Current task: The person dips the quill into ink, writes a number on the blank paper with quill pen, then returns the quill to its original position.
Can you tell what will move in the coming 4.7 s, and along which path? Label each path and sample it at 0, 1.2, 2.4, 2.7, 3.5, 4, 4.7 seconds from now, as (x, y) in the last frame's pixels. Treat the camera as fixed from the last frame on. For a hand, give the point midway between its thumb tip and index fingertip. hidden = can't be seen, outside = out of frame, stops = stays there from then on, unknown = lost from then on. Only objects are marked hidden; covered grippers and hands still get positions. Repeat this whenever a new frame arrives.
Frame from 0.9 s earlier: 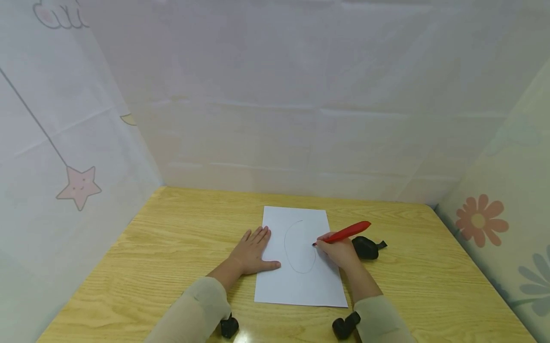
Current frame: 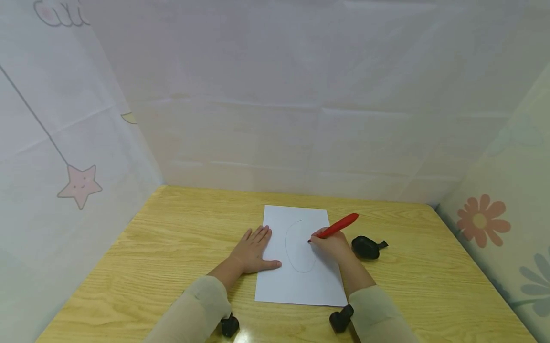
red feather quill pen: (334, 228) (328, 226) (320, 226) stops
right hand: (319, 240) (313, 238) (305, 238) stops

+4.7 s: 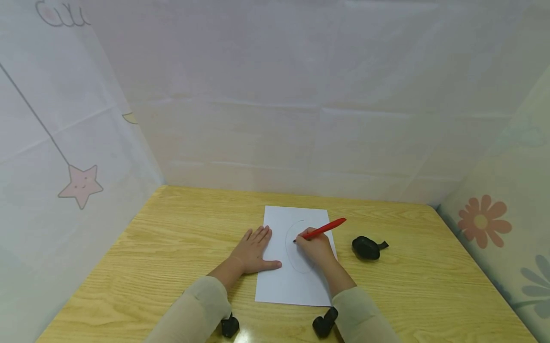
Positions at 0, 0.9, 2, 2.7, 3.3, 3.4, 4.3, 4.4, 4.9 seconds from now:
red feather quill pen: (320, 231) (318, 230) (320, 235) (319, 236) (324, 238) (329, 238) (360, 237) (363, 238) (383, 241)
right hand: (304, 241) (301, 243) (300, 246) (299, 248) (301, 243) (303, 239) (336, 229) (338, 229) (358, 231)

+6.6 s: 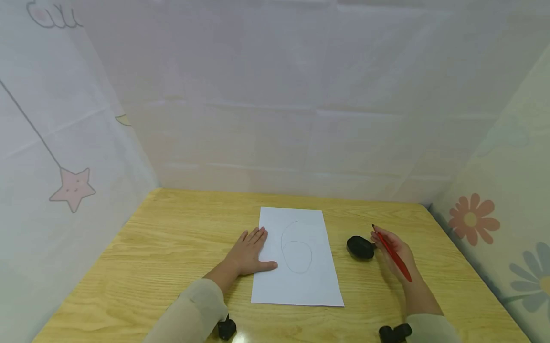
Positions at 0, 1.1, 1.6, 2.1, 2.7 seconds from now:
red feather quill pen: (392, 252) (388, 270) (389, 274) (388, 278) (388, 280)
right hand: (382, 235) (387, 237) (387, 244) stops

